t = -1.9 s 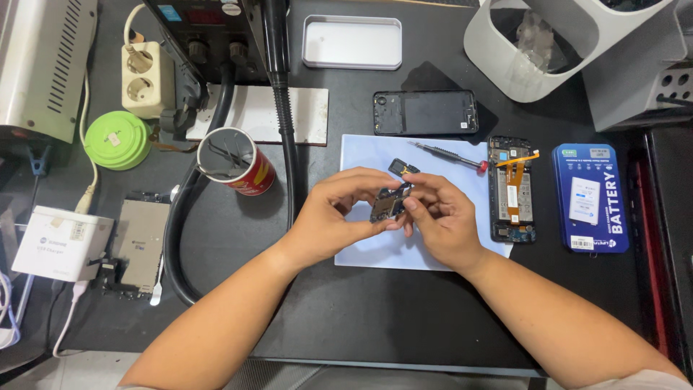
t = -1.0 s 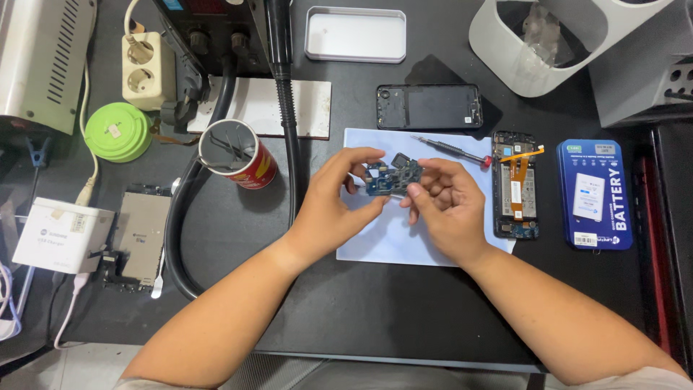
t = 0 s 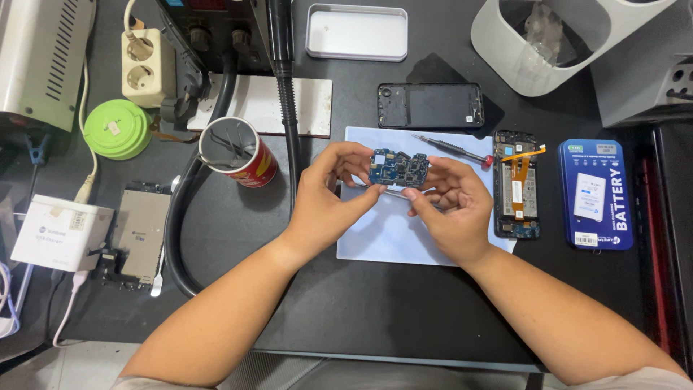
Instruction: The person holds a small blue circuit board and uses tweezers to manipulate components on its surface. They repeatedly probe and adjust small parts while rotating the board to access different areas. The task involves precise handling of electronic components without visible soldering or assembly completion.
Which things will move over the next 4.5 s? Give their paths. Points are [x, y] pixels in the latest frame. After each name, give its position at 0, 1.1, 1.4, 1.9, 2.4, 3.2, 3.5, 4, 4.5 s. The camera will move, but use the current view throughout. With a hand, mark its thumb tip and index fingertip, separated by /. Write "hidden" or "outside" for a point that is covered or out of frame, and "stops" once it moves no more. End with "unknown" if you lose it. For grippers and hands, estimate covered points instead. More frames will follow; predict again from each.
left hand: [384, 192]/[372, 155] [380, 187]/[380, 152] [372, 179]/[380, 152] [374, 179]/[379, 156] [374, 181]/[381, 156] [374, 181]/[382, 156] [376, 181]/[382, 156] [376, 184]/[383, 160] [384, 198]/[383, 154]

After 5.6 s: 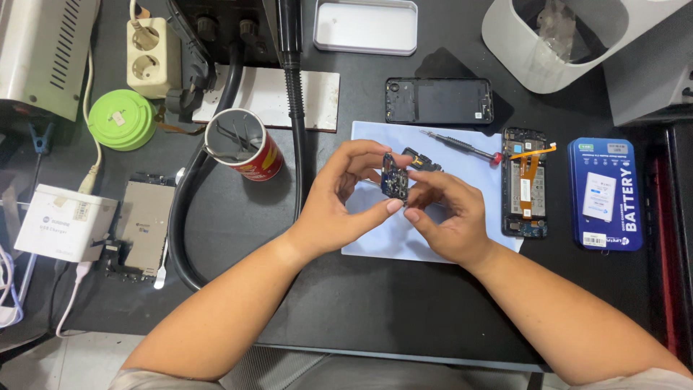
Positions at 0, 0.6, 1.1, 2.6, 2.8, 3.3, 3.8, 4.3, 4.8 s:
small blue circuit board: [394, 179] [390, 187] [400, 174] [381, 166] [369, 155] [343, 137] [364, 148] [373, 158] [384, 172]
long metal tweezers: [413, 193] [413, 193] [413, 193] [413, 193] [413, 193] [417, 173] [524, 166] [490, 186] [484, 187]
left hand: [398, 208]/[388, 153] [396, 205]/[407, 165] [395, 197]/[384, 149] [396, 189]/[383, 141] [383, 178]/[363, 130] [354, 149]/[329, 112] [355, 145]/[355, 126] [376, 165]/[370, 139] [388, 179]/[385, 151]
right hand: [406, 211]/[411, 174] [413, 205]/[422, 165] [424, 191]/[436, 162] [407, 194]/[420, 170] [401, 201]/[407, 173] [415, 179]/[418, 170] [515, 160]/[476, 160] [439, 173]/[455, 161] [432, 182]/[440, 170]

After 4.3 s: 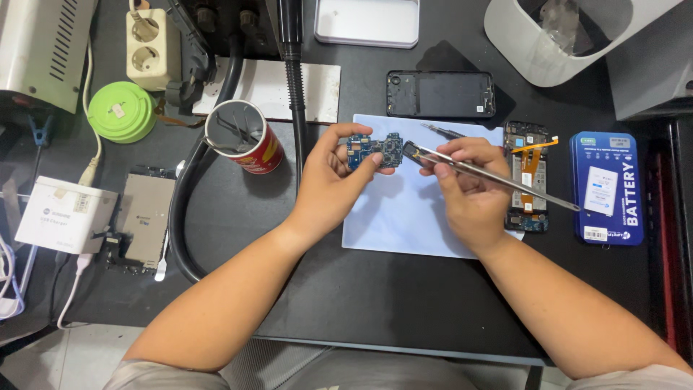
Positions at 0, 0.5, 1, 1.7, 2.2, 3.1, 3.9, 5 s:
small blue circuit board: [375, 152] [385, 166] stops
long metal tweezers: [493, 178] [487, 180] [486, 183] [486, 185] [485, 186] [489, 190] [490, 198] [489, 198]
left hand: [377, 159]/[371, 133] [389, 173]/[386, 145] [390, 173]/[388, 145] [389, 175]/[387, 147] stops
right hand: [441, 168]/[457, 155] [433, 176]/[442, 165] [431, 177]/[439, 166] [431, 178]/[440, 168] stops

